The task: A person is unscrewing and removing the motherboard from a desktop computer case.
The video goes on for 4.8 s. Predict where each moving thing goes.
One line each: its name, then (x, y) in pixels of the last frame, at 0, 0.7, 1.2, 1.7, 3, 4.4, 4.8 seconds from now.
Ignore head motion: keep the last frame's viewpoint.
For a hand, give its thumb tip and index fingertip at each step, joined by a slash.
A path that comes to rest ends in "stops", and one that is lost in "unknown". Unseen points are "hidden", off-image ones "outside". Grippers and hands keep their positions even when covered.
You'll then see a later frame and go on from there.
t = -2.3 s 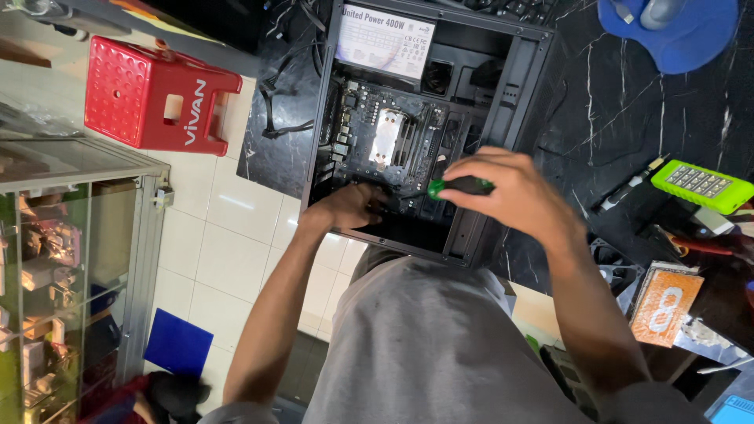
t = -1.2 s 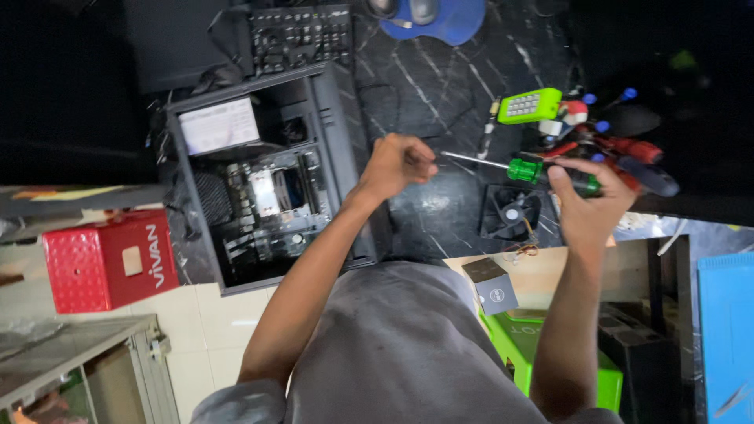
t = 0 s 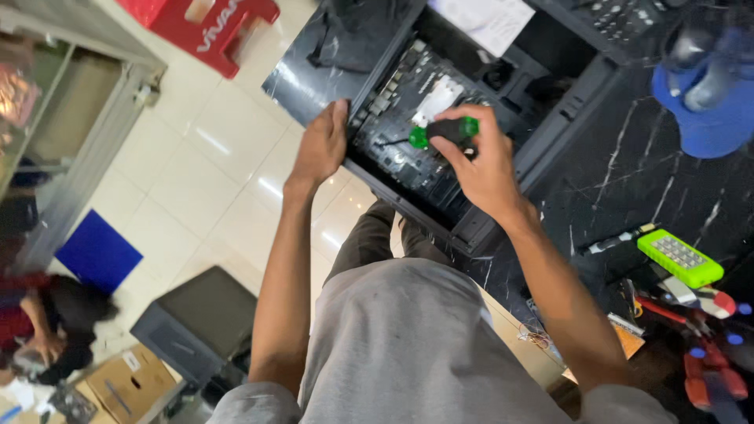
green and black screwdriver: (431, 134) (370, 123) (365, 131) (358, 129) (351, 129) (363, 139) (369, 135)
left hand: (344, 107)/(353, 109) (326, 106)/(353, 101) stops
right hand: (437, 143)/(451, 119) (370, 134)/(373, 118) (362, 144)/(362, 127) (362, 144)/(359, 121) (346, 150)/(359, 127) (357, 153)/(352, 131) (357, 152)/(358, 123)

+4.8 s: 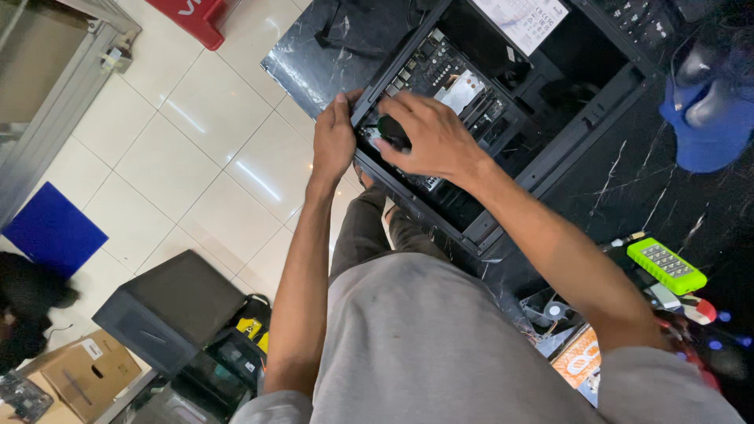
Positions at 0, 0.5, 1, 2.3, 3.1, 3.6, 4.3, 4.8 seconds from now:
green and black screwdriver: (390, 130) (389, 126) (399, 128) (696, 304) (632, 302) (544, 221) hidden hidden
left hand: (341, 99)/(368, 94) (342, 100)/(369, 93) (343, 100)/(369, 94) (687, 234)/(700, 233) (606, 235)/(582, 223) (597, 190)/(598, 151) (486, 141)/(461, 76) (481, 131)/(445, 95)
right hand: (377, 147)/(379, 116) (388, 139)/(387, 125) (404, 141)/(402, 132) (729, 345)/(713, 328) (616, 326)/(625, 329) (520, 236)/(537, 235) (544, 128)/(559, 104) (517, 102)/(498, 126)

